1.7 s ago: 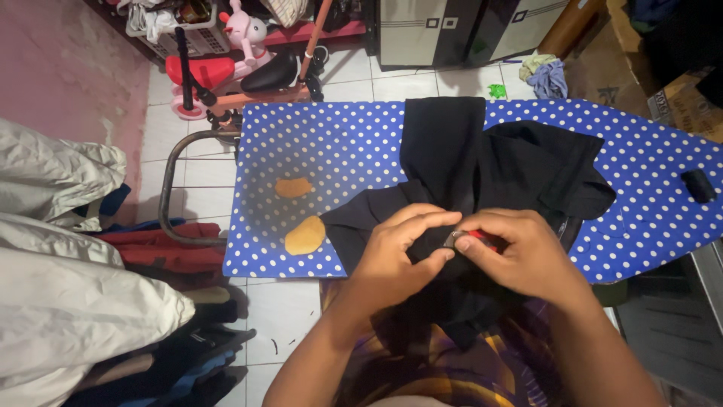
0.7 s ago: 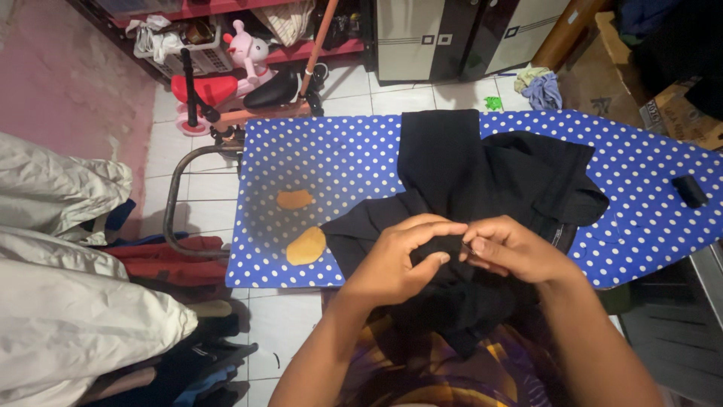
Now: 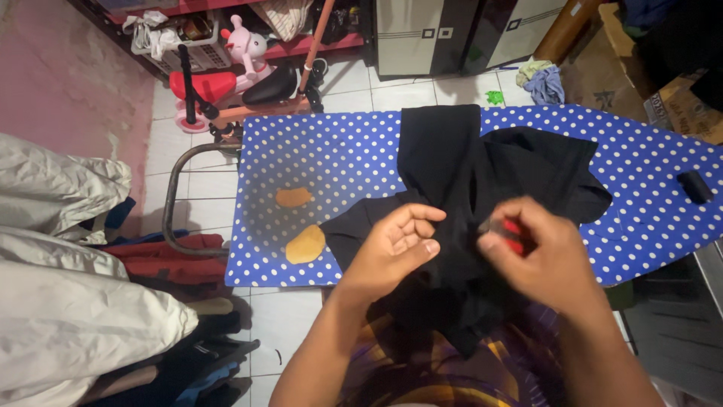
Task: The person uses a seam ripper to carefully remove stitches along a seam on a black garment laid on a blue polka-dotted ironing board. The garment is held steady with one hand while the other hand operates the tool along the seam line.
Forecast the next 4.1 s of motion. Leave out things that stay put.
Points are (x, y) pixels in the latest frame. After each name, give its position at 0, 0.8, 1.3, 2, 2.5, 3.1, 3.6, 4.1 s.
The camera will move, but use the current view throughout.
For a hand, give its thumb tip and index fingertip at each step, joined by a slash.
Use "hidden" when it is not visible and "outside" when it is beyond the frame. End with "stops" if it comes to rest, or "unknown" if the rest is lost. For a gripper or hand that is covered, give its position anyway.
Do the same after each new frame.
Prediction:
red-handled seam ripper blade: (507, 235) (477, 242) (470, 252) (486, 252) (481, 248) (480, 253) (485, 233) (479, 251)
left hand: (435, 247)/(443, 219) (438, 235)/(432, 216) (433, 225)/(421, 209) (446, 239)/(439, 222) (443, 235)/(442, 228) (440, 229)/(437, 221) (426, 236)/(424, 232) (418, 229)/(421, 228)
right hand: (484, 239)/(494, 223) (457, 247)/(458, 242) (445, 253)/(454, 249) (461, 256)/(465, 247) (451, 250)/(460, 247) (450, 250)/(460, 246) (459, 229)/(456, 206) (443, 257)/(454, 244)

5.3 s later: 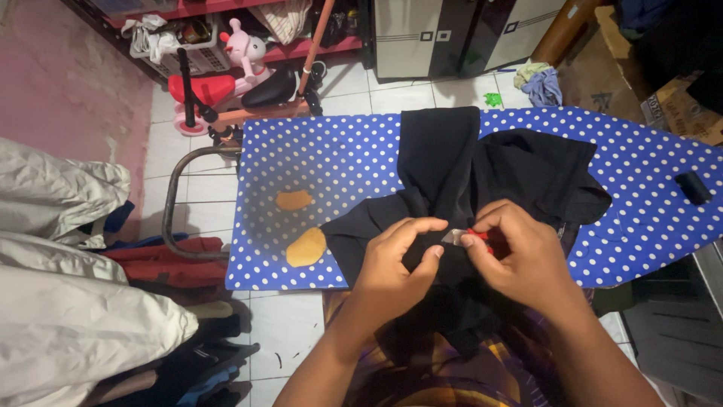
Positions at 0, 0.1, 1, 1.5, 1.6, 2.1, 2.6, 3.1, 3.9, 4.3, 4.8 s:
red-handled seam ripper blade: (471, 236) (471, 242) (476, 234) (475, 235) (475, 236) (474, 244) (473, 247) (485, 250) (490, 235) (476, 234) (470, 245)
left hand: (437, 248)/(442, 224) (438, 248)/(444, 224) (437, 248)/(443, 221) (438, 248)/(444, 219) (438, 249)/(444, 220) (439, 249)/(449, 227) (438, 248)/(447, 230) (440, 248)/(455, 237) (431, 244)/(435, 219) (439, 249)/(443, 221) (438, 248)/(448, 220)
right hand: (466, 238)/(484, 232) (466, 243)/(476, 236) (469, 233)/(491, 232) (468, 233)/(491, 230) (468, 234)/(487, 231) (466, 244)/(477, 239) (465, 249)/(472, 245) (472, 252)/(490, 250) (480, 233)/(494, 231) (466, 232)/(486, 229) (460, 246)/(474, 242)

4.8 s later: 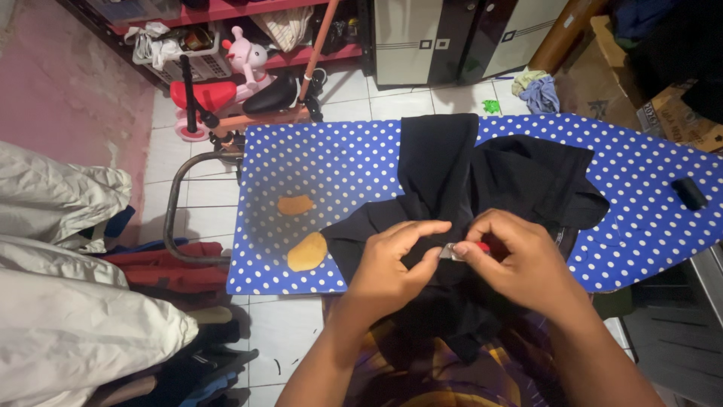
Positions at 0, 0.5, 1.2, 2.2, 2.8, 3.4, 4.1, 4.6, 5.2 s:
red-handled seam ripper blade: (469, 249) (474, 243) (477, 243) (483, 250) (480, 240) (478, 240) (479, 242) (475, 245) (483, 254)
left hand: (438, 251)/(447, 223) (442, 255)/(446, 224) (443, 253)/(449, 227) (453, 261)/(450, 228) (440, 252)/(445, 228) (440, 253)/(445, 228) (440, 256)/(449, 231) (441, 258)/(451, 233) (445, 257)/(457, 239)
right hand: (459, 249)/(473, 245) (469, 241)/(492, 241) (471, 241)/(493, 240) (469, 250)/(477, 249) (472, 237)/(492, 237) (469, 238)/(491, 235) (468, 243)/(495, 240) (466, 245)/(491, 238) (470, 255)/(483, 253)

